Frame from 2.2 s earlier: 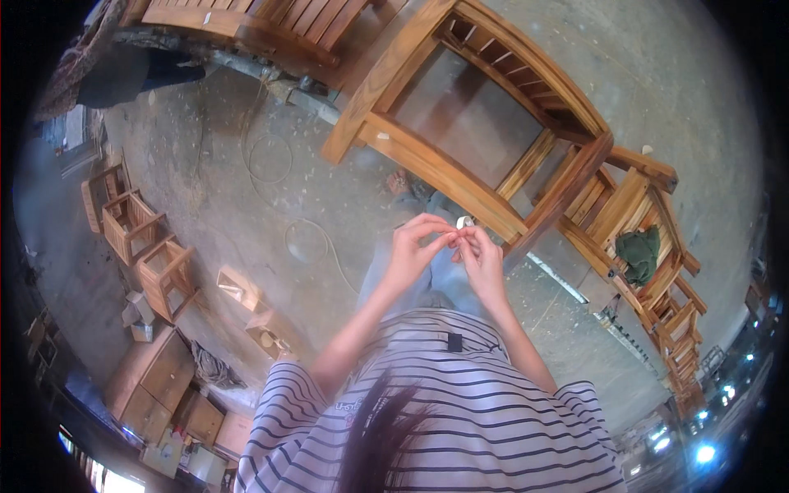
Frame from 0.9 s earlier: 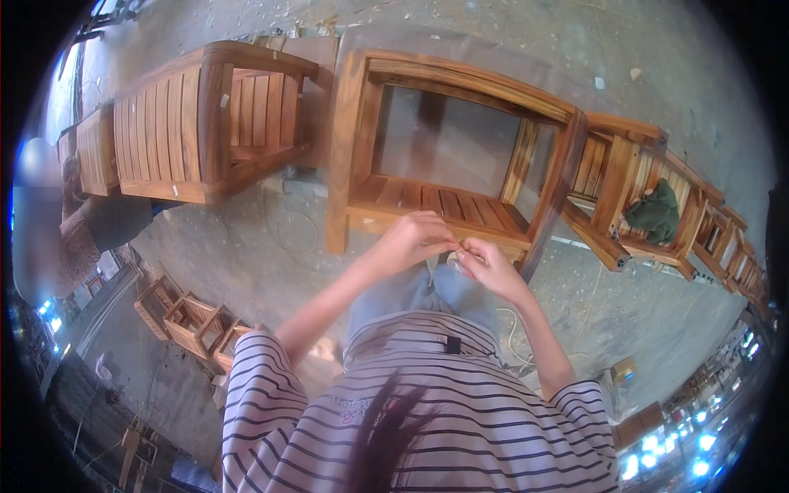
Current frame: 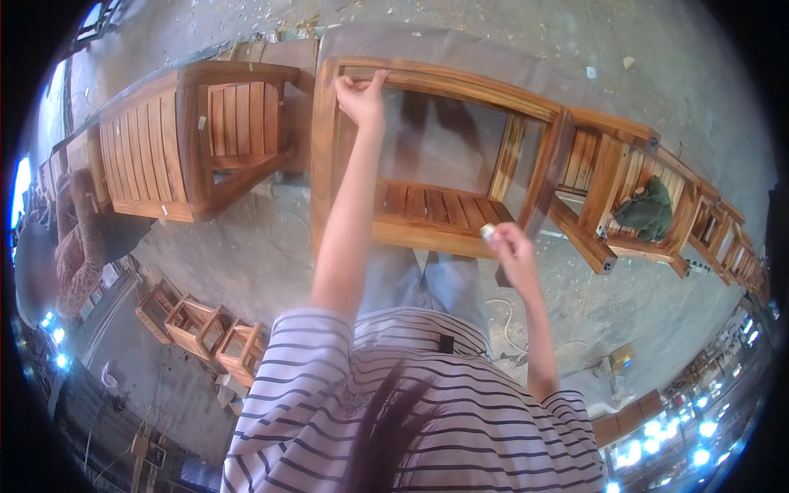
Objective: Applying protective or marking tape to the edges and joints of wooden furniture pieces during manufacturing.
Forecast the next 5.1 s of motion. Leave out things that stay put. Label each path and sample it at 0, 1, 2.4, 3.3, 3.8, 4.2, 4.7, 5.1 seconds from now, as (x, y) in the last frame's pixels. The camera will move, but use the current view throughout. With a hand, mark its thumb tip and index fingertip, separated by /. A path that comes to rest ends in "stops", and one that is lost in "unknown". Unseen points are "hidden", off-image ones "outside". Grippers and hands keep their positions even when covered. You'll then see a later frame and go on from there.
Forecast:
roll of masking tape: (491, 234) hidden (592, 240) (549, 301) (505, 309) (464, 346) (424, 359) (414, 360)
left hand: (378, 70)/(353, 87) (298, 93)/(309, 111) (279, 213)/(280, 202) (531, 326)/(534, 320) (492, 332)/(494, 322) (444, 341)/(440, 340) (393, 353)/(393, 356) (382, 362)/(380, 360)
right hand: (492, 236)/(488, 236) (570, 166)/(565, 161) (591, 250)/(592, 246) (535, 323)/(546, 298) (501, 323)/(499, 316) (452, 337)/(453, 329) (405, 353)/(404, 339) (394, 356)/(394, 342)

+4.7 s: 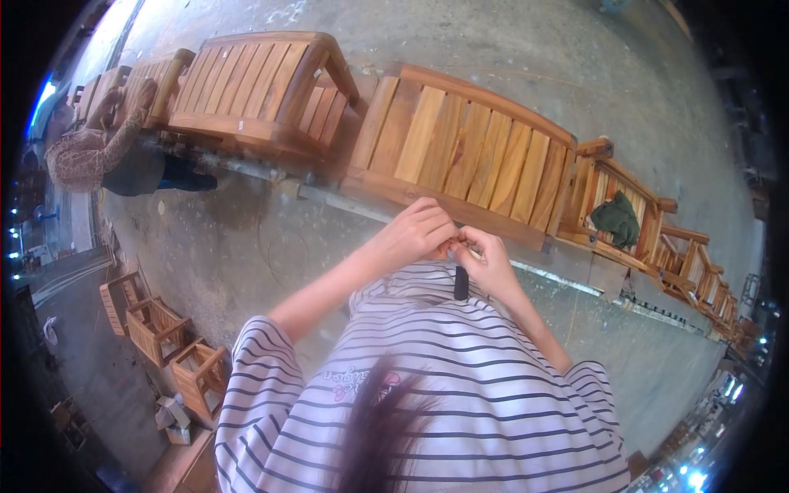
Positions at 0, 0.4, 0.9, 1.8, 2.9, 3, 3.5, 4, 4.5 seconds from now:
roll of masking tape: (471, 250) (461, 254) (542, 217) hidden (517, 223) (512, 222) (486, 223) (487, 242) (523, 245)
left hand: (443, 247)/(450, 234) (432, 255)/(434, 245) (388, 190)/(383, 184) (384, 191)/(340, 142) (516, 239)/(518, 225) (507, 238)/(511, 229) (480, 234)/(478, 224) (474, 237)/(472, 226) (516, 243)/(519, 230)
right hand: (454, 247)/(451, 241) (440, 256)/(438, 250) (539, 218)/(537, 219) (606, 209)/(605, 210) (515, 246)/(520, 219) (506, 246)/(511, 221) (484, 232)/(480, 227) (481, 235)/(478, 231) (518, 238)/(515, 239)

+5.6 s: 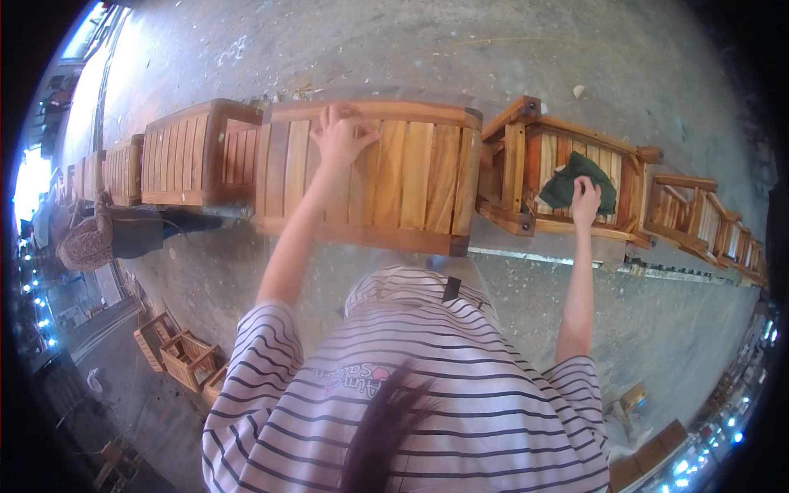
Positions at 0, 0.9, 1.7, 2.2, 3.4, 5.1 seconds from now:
roll of masking tape: (582, 187) (558, 274) (577, 247) (576, 236) (563, 229) (491, 253)
dark green cloth: (577, 184) (478, 229) (417, 231) (458, 126) (562, 170) (562, 170)
left hand: (375, 139)/(365, 131) (466, 255)/(468, 221) (399, 245)/(392, 226) (456, 138)/(450, 118) (546, 244)/(551, 232) (479, 251)/(476, 238)
right hand: (575, 179)/(577, 178) (584, 258)/(578, 258) (596, 238)/(591, 233) (596, 227)/(588, 222) (548, 257)/(571, 209) (487, 236)/(483, 235)

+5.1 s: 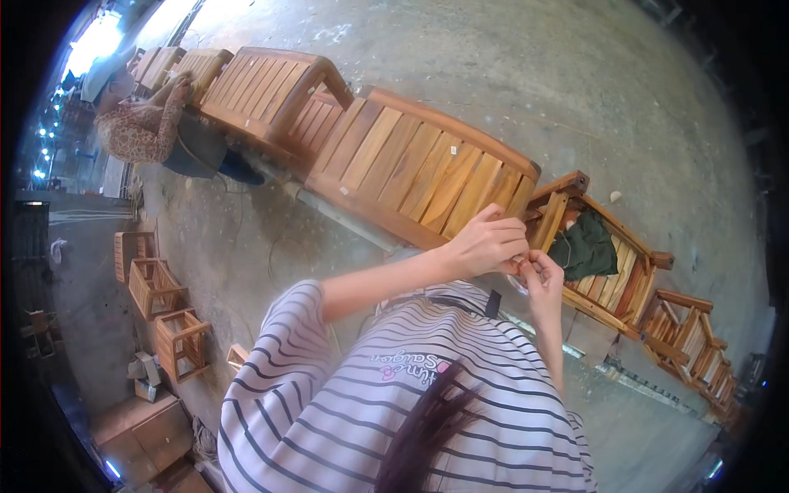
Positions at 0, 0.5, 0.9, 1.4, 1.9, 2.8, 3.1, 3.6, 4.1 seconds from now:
roll of masking tape: (523, 276) (516, 286) (514, 301) (508, 307) (525, 277) (466, 248) (438, 243) (406, 256) (375, 247)
small piece of tape: hidden (517, 268) (513, 218) (498, 188) stops
left hand: (514, 269)/(519, 254) (510, 274)/(517, 263) (509, 224)/(505, 214) (495, 187)/(487, 169) (505, 210)/(504, 185) (451, 256)/(453, 251) (425, 243)/(428, 237) (388, 243)/(387, 234) (360, 245)/(366, 228)
right hand: (522, 262)/(518, 261) (517, 272)/(514, 273) (501, 292)/(500, 290) (499, 300)/(498, 299) (521, 287)/(527, 268) (457, 262)/(468, 243) (436, 253)/(435, 249) (397, 246)/(400, 246) (372, 248)/(370, 245)

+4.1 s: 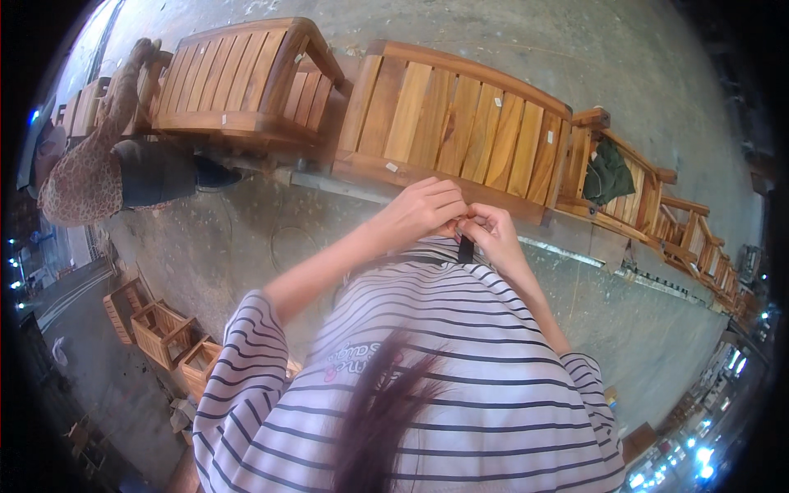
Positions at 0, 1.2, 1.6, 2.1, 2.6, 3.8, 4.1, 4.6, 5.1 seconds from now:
roll of masking tape: (470, 227) (483, 218) (503, 210) (508, 207) (537, 169) (570, 154) (553, 166) (529, 197) (516, 216)
left hand: (453, 229)/(460, 211) (456, 214)/(457, 201) (467, 205)/(468, 195) (475, 195)/(471, 196) (512, 179)/(515, 157) (530, 184)/(536, 153) (517, 178)/(536, 156) (497, 186)/(516, 166) (495, 196)/(517, 174)
right hand: (462, 228)/(456, 225) (469, 213)/(469, 207) (479, 210)/(483, 208) (482, 213)/(483, 206) (524, 208)/(544, 163) (552, 190)/(554, 175) (541, 179)/(545, 166) (514, 180)/(507, 174) (511, 200)/(500, 200)

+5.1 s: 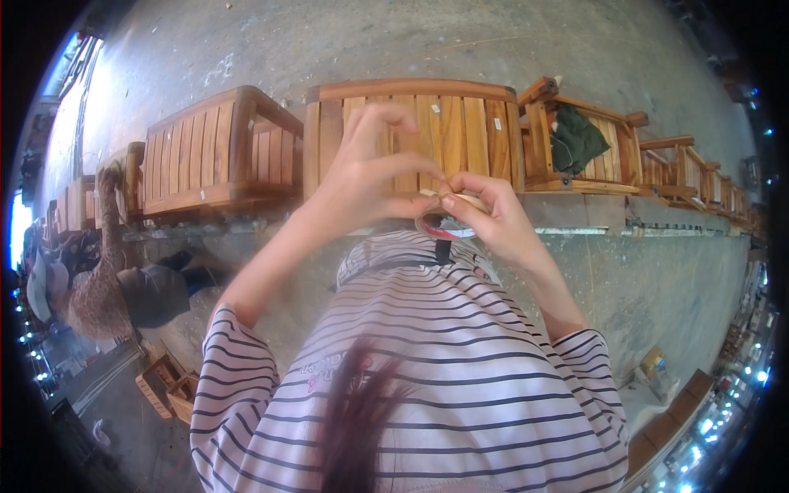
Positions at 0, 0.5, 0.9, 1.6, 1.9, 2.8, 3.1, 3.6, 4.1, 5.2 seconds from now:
roll of masking tape: (451, 214) (461, 250) (517, 271) (609, 321) (626, 278) (671, 203) (654, 173) (653, 174) (662, 172) (629, 173)
dark green cloth: (576, 139) (576, 139) (576, 139) (576, 139) (576, 139) (612, 160) (584, 170) (605, 170) (583, 163) (592, 126)
small piece of tape: (428, 192) (397, 114) (405, 113) hidden hidden hidden hidden hidden (466, 101) (466, 101)
left hand: (425, 202)/(434, 175) (396, 118)/(388, 112) (395, 117)/(376, 89) (389, 116)/(369, 100) (426, 121)/(399, 118) (619, 161)/(617, 150) (583, 177)/(582, 167) (611, 188)/(611, 181) (586, 165)/(578, 163) (633, 182)/(633, 176)
right hand: (442, 201)/(436, 204) (450, 249)/(453, 250) (511, 267)/(508, 266) (612, 312)/(609, 314) (632, 273)/(628, 274) (670, 197)/(668, 197) (653, 170)/(652, 169) (652, 172)/(649, 171) (663, 174)/(662, 173) (633, 187)/(629, 173)

